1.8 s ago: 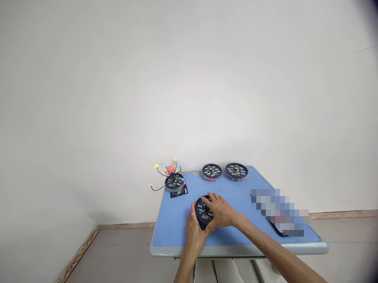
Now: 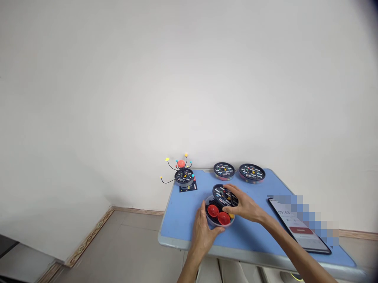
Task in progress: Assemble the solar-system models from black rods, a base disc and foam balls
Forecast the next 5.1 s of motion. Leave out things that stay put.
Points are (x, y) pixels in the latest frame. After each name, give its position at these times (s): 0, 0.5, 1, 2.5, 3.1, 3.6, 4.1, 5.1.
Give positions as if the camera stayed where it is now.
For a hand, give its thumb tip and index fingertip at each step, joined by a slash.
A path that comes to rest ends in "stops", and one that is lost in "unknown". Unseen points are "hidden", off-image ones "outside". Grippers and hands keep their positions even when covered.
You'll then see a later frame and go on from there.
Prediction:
black printed base disc (lid): (225, 197) (241, 203) (247, 215) (230, 205) stops
clear round tub of parts: (219, 214) (219, 213) (217, 214) (206, 219) (205, 220) (207, 219) stops
straight black center post: hidden hidden hidden hidden hidden (224, 208) (228, 219) (229, 219)
left hand: (220, 229)/(205, 200) (220, 230)/(205, 200) (218, 231)/(205, 202) (206, 238)/(192, 210) (206, 237)/(193, 210) (206, 237)/(193, 209) (206, 233)/(191, 210) (204, 231)/(190, 209)
right hand: (224, 208)/(221, 186) (240, 215)/(236, 192) (247, 228)/(241, 202) (219, 203)/(219, 204) (207, 207)/(204, 212) (221, 198)/(226, 207) (233, 212)/(233, 217) (231, 215)/(230, 216)

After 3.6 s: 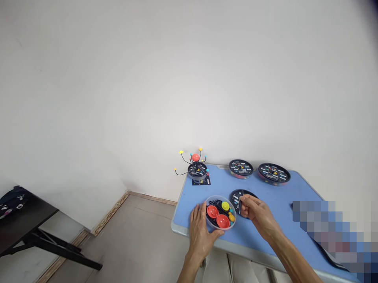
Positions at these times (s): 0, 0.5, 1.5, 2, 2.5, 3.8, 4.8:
clear round tub of parts: (220, 214) (220, 213) (220, 212) (218, 204) stops
straight black center post: (241, 206) (246, 218) (246, 218) (237, 223) (243, 226) (255, 195) (250, 197)
left hand: (218, 231)/(206, 202) (218, 227)/(204, 203) (217, 225)/(203, 203) (222, 229)/(227, 225) (225, 229)/(233, 228) (250, 235)/(253, 226) (244, 225)/(240, 207)
right hand: (239, 196)/(243, 205) (252, 212)/(251, 216) (249, 215)/(248, 215) (239, 220)/(238, 223) (233, 231)/(233, 227) (249, 199)/(248, 200) unknown

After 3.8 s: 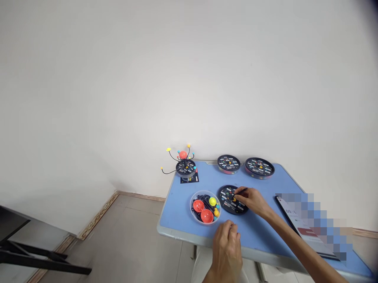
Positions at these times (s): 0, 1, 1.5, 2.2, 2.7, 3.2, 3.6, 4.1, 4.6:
straight black center post: (241, 191) (236, 192) (234, 193) (235, 194) (234, 194) (234, 194) hidden hidden hidden
left hand: (235, 233)/(238, 223) (230, 221)/(226, 203) (239, 217)/(225, 197) (237, 213)/(225, 194) stops

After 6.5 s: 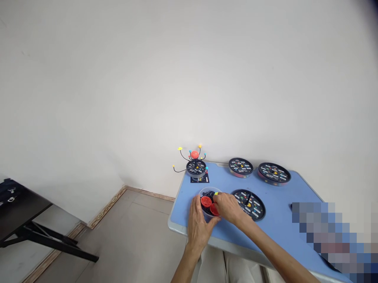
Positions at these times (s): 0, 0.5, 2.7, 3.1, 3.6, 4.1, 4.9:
curved thin black rod: hidden hidden hidden hidden (217, 195) (217, 192) (228, 188)
left hand: (214, 216)/(199, 194) (216, 216)/(199, 194) (195, 202)/(198, 199) (196, 204)/(199, 200) (197, 204)/(199, 200) (197, 204)/(199, 200) (199, 195)/(204, 198)
right hand: (213, 204)/(216, 202) (219, 192)/(219, 197) (207, 200)/(208, 207) (201, 199)/(200, 194) (215, 188)/(212, 191) (215, 189)/(213, 193) (225, 185)/(227, 192)

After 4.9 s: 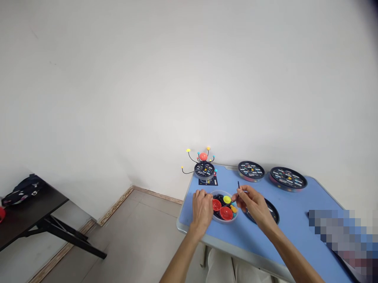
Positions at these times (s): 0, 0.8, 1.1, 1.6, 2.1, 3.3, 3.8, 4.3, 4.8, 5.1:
curved thin black rod: (239, 191) (276, 238) (289, 251) (276, 263) (273, 259) (275, 250) (315, 240) (315, 246) (323, 252) (326, 253)
short black connector arm with ring: hidden hidden (226, 195) (252, 238) (251, 240) (261, 276) (255, 259) (258, 246) (275, 260) (274, 260)
left hand: (207, 197)/(212, 201) (222, 199)/(220, 192) (221, 198)/(224, 201) (252, 243)/(255, 238) (248, 244)/(249, 238) (253, 256)/(250, 268) (246, 249)/(245, 247) (252, 253)/(245, 238) (268, 268)/(264, 252) (266, 267)/(262, 251)
right hand: (236, 188)/(237, 195) (285, 226)/(278, 223) (284, 224)/(276, 226) (268, 235)/(259, 234) (266, 233)/(258, 233) (267, 257)/(263, 261) (296, 242)/(283, 242) (300, 248)/(284, 247) (307, 253)/(297, 253) (303, 252)/(292, 252)

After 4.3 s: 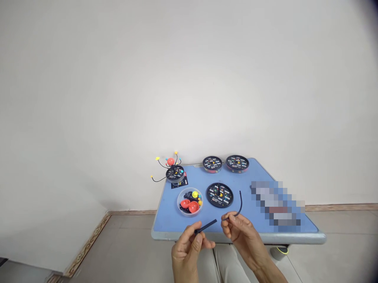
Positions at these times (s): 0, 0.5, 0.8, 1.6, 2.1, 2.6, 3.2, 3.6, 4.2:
curved thin black rod: (240, 210) (245, 213) (246, 213) (249, 217) (248, 219) (248, 219) (250, 209) (245, 184) (228, 173)
short black connector arm with ring: (207, 226) (216, 231) (215, 231) (217, 232) (217, 232) (220, 233) (226, 224) (228, 194) (220, 182)
left hand: (200, 233)/(199, 223) (210, 239)/(209, 228) (210, 239)/(209, 228) (212, 240)/(213, 232) (212, 240)/(211, 232) (213, 239)/(215, 233) (221, 231)/(219, 222) (225, 198)/(228, 196) (218, 186)/(222, 184)
right hand: (231, 215)/(225, 219) (236, 217)/(233, 220) (233, 218)/(230, 221) (234, 222)/(231, 226) (232, 222)/(229, 228) (232, 222)/(231, 230) (238, 212)/(237, 220) (230, 191)/(228, 194) (219, 176)/(223, 181)

